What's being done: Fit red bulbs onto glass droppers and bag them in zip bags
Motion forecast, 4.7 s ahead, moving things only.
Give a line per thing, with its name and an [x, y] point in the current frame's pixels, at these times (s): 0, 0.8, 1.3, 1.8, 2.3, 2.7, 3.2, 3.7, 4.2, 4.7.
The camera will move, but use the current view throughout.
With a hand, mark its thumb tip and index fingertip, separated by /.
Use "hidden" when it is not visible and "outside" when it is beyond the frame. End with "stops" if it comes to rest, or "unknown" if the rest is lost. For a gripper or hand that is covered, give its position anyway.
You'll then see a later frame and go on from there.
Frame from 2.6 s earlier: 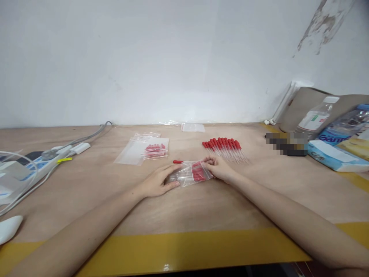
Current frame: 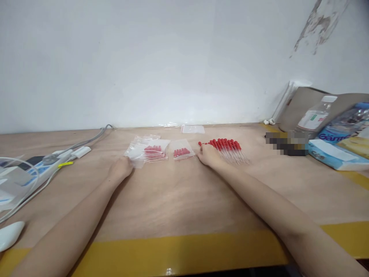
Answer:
clear zip bag: [135, 155] [192, 179] [196, 171] [196, 172] [193, 169] [196, 172] stops
glass dropper with red bulb: [201, 146] [203, 141] [222, 161] [216, 161] [207, 168] [203, 174] [203, 174] [196, 177] [198, 182] [198, 182]
left hand: [130, 160]/[130, 164] [179, 183]/[185, 170] [182, 184]/[185, 171] [181, 183]/[185, 172] [185, 185]/[185, 169] [183, 183]/[187, 173] [184, 186]/[188, 176] [185, 187]/[188, 176] [183, 186]/[187, 179] [182, 185]/[188, 180]
right hand: [199, 153]/[201, 150] [206, 144]/[207, 145] [218, 159]/[228, 144] [219, 156]/[224, 153] [212, 171]/[212, 168] [213, 174]/[214, 171] [208, 172]/[212, 172] [207, 169]/[207, 174] [211, 165]/[214, 160] [215, 150]/[215, 151]

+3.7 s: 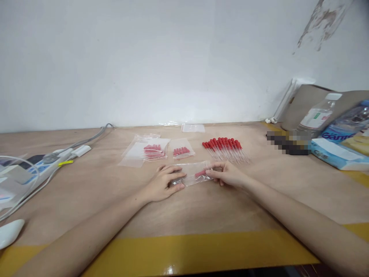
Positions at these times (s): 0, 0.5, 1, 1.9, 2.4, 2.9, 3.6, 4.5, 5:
glass dropper with red bulb: hidden hidden hidden [214, 163] [204, 170] [198, 177] [197, 178] [197, 178] hidden
glass dropper with red bulb: hidden hidden hidden hidden hidden hidden hidden [216, 165] [204, 171]
right hand: [207, 168]/[207, 173] [211, 164]/[214, 159] [215, 149]/[215, 150] [218, 158]/[222, 157] [209, 173]/[208, 171] [208, 175]/[206, 176] [214, 146]/[215, 148] [220, 158]/[222, 158] [207, 172]/[208, 171]

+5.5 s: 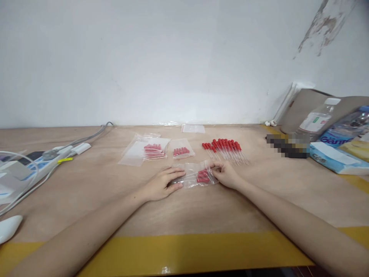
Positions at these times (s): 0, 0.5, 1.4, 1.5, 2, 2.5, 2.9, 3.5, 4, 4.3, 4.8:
glass dropper with red bulb: hidden hidden [229, 139] [231, 143] [208, 166] [195, 172] [195, 171] [195, 171] [195, 171] hidden hidden
glass dropper with red bulb: hidden hidden hidden hidden hidden hidden [211, 147] [216, 143] [220, 156] [203, 165] [194, 168]
right hand: [206, 171]/[207, 172] [211, 175]/[210, 169] [228, 134]/[230, 132] [231, 139]/[234, 138] [210, 167]/[213, 164] [205, 168]/[208, 171] [208, 151]/[210, 152] [214, 144]/[217, 143] [219, 153]/[225, 150] [209, 163]/[212, 161] [201, 164]/[205, 167]

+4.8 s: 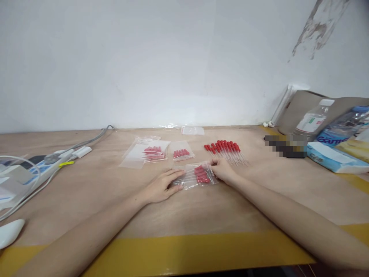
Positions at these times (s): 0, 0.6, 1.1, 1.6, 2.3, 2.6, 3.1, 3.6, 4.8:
clear zip bag: [195, 175] [195, 177] [198, 143] [184, 150] stops
clear zip bag: [132, 156] [132, 156] [132, 156] [135, 151] [194, 178] stops
glass dropper with red bulb: hidden hidden hidden [208, 149] [210, 142] [222, 161] [213, 166] [205, 170] [197, 184]
left hand: [182, 187]/[188, 172] [181, 187]/[188, 173] [139, 155]/[139, 150] [135, 160]/[136, 163] [180, 179]/[186, 172] [184, 187]/[190, 176] [183, 186]/[190, 174] stops
right hand: [201, 166]/[205, 168] [203, 168]/[205, 170] [207, 140]/[205, 139] [201, 152]/[204, 154] [212, 145]/[213, 145] [217, 161]/[228, 147] [218, 158]/[220, 159] [211, 171]/[210, 169] [205, 175]/[207, 179]

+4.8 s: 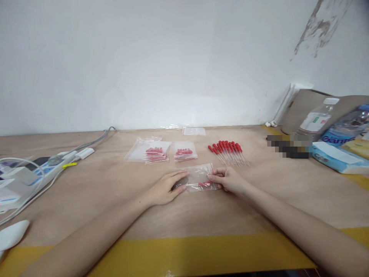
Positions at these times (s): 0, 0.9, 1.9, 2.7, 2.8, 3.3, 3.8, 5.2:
clear zip bag: [198, 178] [197, 178] [196, 175] [199, 169] [198, 169] [199, 169] [199, 169] [201, 172]
glass dropper with red bulb: [198, 185] [198, 175] [198, 175] [198, 175] [198, 175] [198, 175] hidden hidden
glass dropper with red bulb: hidden [210, 145] [199, 175] [198, 172] [198, 172] [198, 172] hidden hidden
glass dropper with red bulb: hidden hidden [216, 154] [214, 148] [215, 145] [216, 159] [200, 169] hidden
left hand: [185, 187]/[191, 173] [183, 186]/[190, 178] [185, 185]/[190, 172] [188, 177]/[192, 169] stops
right hand: [206, 176]/[209, 180] [210, 143]/[212, 144] [208, 175]/[209, 175] [213, 148]/[215, 150] [214, 145]/[216, 146] [221, 154]/[225, 151] [209, 166]/[207, 170] [228, 139]/[229, 139]

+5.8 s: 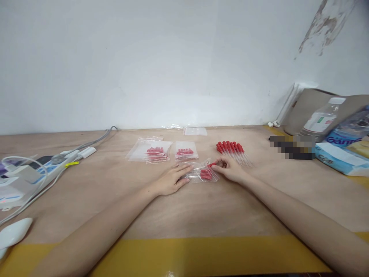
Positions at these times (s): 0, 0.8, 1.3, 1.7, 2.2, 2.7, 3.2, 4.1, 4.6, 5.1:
clear zip bag: [201, 172] [202, 171] [203, 172] [202, 171] [202, 171] [202, 171] [201, 172] [206, 171] [195, 143] [185, 149]
glass dropper with red bulb: [208, 167] [197, 167] [197, 167] [197, 167] [197, 167] [197, 167] hidden hidden hidden hidden
glass dropper with red bulb: hidden hidden hidden [230, 141] [237, 148] [211, 162] [200, 168] hidden hidden hidden
left hand: [189, 180]/[195, 166] [189, 180]/[195, 169] [189, 180]/[195, 171] [189, 179]/[194, 169] [189, 179]/[194, 169] [189, 179]/[194, 169] [189, 180]/[195, 168] [188, 180]/[194, 168] [145, 149]/[144, 143] [145, 153]/[145, 153]
right hand: [212, 166]/[214, 165] [213, 160]/[211, 165] [218, 144]/[219, 143] [228, 135]/[228, 131] [236, 143]/[239, 142] [216, 160]/[218, 160] [209, 165]/[207, 168] [213, 161]/[214, 164] [201, 142]/[200, 141] [211, 153]/[211, 155]

